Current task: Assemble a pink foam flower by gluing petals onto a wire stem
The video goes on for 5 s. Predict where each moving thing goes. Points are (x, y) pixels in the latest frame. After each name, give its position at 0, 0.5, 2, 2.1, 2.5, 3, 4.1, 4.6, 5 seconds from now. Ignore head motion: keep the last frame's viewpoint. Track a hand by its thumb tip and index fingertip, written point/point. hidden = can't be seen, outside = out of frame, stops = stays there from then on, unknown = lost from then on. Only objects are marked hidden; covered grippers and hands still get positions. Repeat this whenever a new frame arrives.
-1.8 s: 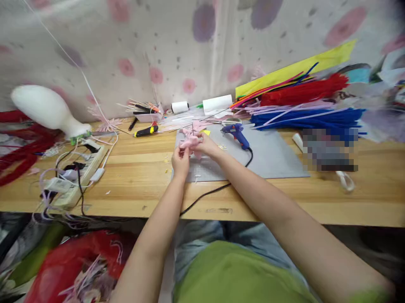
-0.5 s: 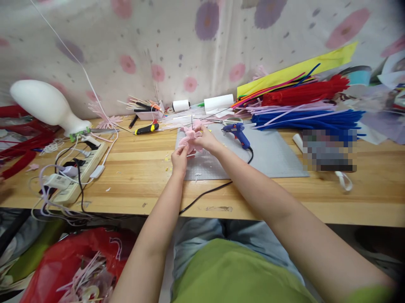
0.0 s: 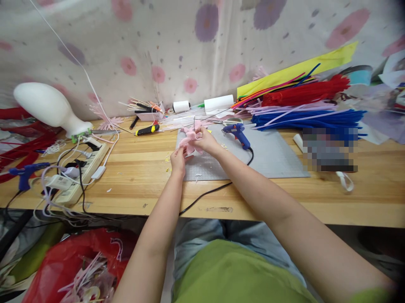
pink flower on wire stem: (189, 142) (188, 142) (187, 144) (187, 144) (187, 144) hidden (163, 138) (165, 140) (186, 140)
pink petal: hidden hidden hidden hidden hidden (186, 146) (186, 146) (186, 144) (200, 146)
left hand: (185, 143)/(189, 146) (190, 146)/(190, 147) stops
right hand: (189, 142)/(194, 134) (190, 144)/(194, 135) (192, 146)/(191, 141) (192, 146)/(190, 142) (190, 145)/(188, 141) (192, 137)/(186, 125) (191, 153)/(195, 156) (193, 144)/(194, 146) (200, 152)/(203, 150)

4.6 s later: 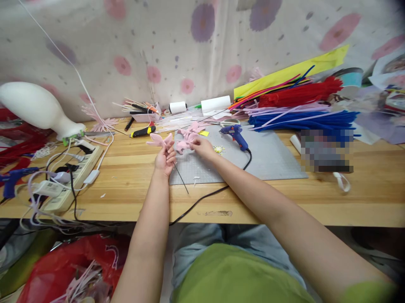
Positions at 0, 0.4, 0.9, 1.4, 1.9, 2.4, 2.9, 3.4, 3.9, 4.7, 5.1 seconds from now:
pink flower on wire stem: (161, 142) (183, 143) (186, 145) (185, 144) (184, 144) (182, 144) (184, 144) (181, 146) (180, 146) stops
pink petal: (183, 146) (197, 149) (202, 145) (204, 145) (204, 146) (204, 147) (203, 144) (200, 153) (197, 152) (197, 152) (192, 153)
left hand: (166, 143)/(173, 142) (198, 148)/(195, 148) (201, 148)/(197, 152) (204, 152)/(202, 152) (200, 150)/(199, 154) (200, 150)/(196, 152) (200, 148)/(198, 152) (198, 148)/(193, 144) (197, 149)/(192, 149) (199, 150)/(194, 149) (195, 148)/(191, 147)
right hand: (190, 146)/(191, 148) (198, 154)/(200, 153) (199, 145)/(204, 147) (198, 144)/(204, 148) (198, 149)/(202, 149) (198, 151)/(201, 147) (199, 148)/(204, 144) (197, 151)/(201, 151) (199, 149)/(204, 154) (201, 144)/(204, 151) (233, 141)/(244, 141)

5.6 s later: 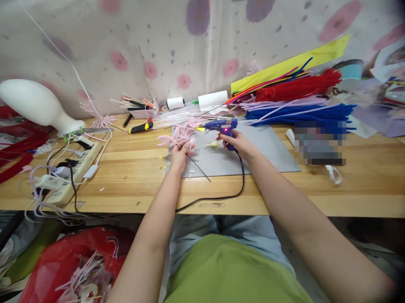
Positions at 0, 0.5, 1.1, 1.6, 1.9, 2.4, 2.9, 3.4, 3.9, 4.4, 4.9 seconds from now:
blue hot glue gun: (221, 126) (214, 137) (215, 136) (216, 135) (216, 136) (215, 136) (215, 136) (215, 136) (237, 126) stops
right hand: (219, 135)/(221, 136) (210, 142)/(216, 146) (211, 142)/(218, 146) (213, 141)/(220, 145) (212, 142)/(219, 146) (212, 143)/(218, 146) (212, 143)/(219, 147) (212, 143)/(219, 147) (228, 132)/(233, 135) (229, 135)/(242, 136) (188, 155)/(188, 150)

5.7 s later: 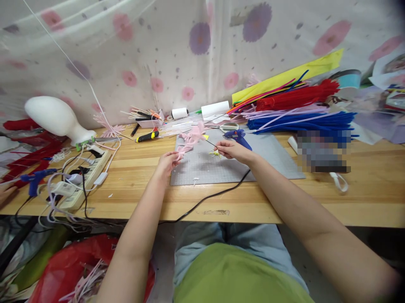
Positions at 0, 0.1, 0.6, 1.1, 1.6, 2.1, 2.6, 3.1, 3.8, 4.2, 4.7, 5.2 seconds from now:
pink flower on wire stem: (196, 133) (195, 136) (195, 135) (195, 134) (203, 134) (208, 148) (211, 150) (214, 138) (206, 145) (205, 145) (202, 146) (200, 145)
left hand: (180, 155)/(178, 153) (183, 155)/(182, 153) (192, 154)/(192, 152) (192, 151)/(192, 150) (188, 154)/(187, 153) (194, 150)/(189, 148) (187, 143)/(183, 142) (201, 149)/(198, 145) (204, 151)/(204, 149) (204, 150)/(204, 146) (201, 149)/(200, 145) (201, 148)/(200, 145)
right hand: (214, 148)/(215, 151) (214, 149)/(214, 152) (213, 146)/(209, 148) (209, 140)/(206, 139) (209, 138)/(213, 141) (214, 151)/(217, 155) (216, 149)/(221, 154) (218, 144)/(223, 146) (211, 148)/(210, 152) (210, 149)/(210, 153) (208, 150)/(210, 155) (207, 150)/(208, 154)

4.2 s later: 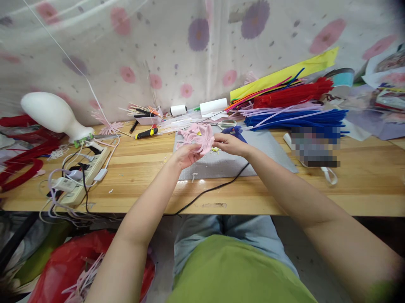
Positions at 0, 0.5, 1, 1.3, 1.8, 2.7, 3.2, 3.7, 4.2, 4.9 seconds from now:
pink flower on wire stem: (204, 141) (201, 142) (199, 141) (193, 139) (191, 137) (193, 137) (192, 134) (192, 136) (193, 135) (196, 136)
left hand: (202, 146)/(203, 142) (200, 145)/(198, 141) (200, 144)/(198, 141) (195, 140)/(194, 139) (194, 138)/(193, 139) (199, 137)/(203, 140) unknown
right hand: (209, 145)/(208, 149) (206, 146)/(209, 151) (205, 146)/(207, 150) (199, 143)/(201, 147) (200, 143)/(199, 141) (196, 144)/(198, 148) (194, 136)/(199, 144) (195, 141)/(198, 146) (202, 140)/(202, 142) (203, 139)/(205, 132)

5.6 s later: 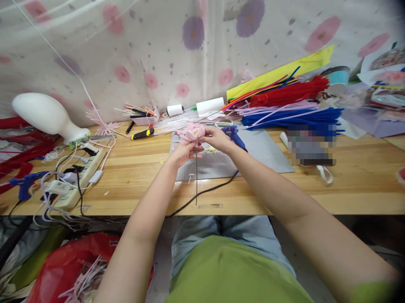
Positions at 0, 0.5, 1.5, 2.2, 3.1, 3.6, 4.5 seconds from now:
pink flower on wire stem: (192, 136) (192, 134) (187, 134) (188, 144) (190, 149) stops
left hand: (198, 141)/(200, 142) (199, 140)/(202, 142) (189, 139)/(190, 142) (182, 151)/(187, 150) (183, 154)/(186, 154) (186, 156)/(189, 156) (184, 156)/(188, 157)
right hand: (198, 139)/(197, 139) (198, 139)/(197, 140) (205, 133)/(205, 133) (201, 144)/(199, 141) (190, 147)/(189, 145) (191, 147)/(195, 146) (192, 143)/(194, 141)

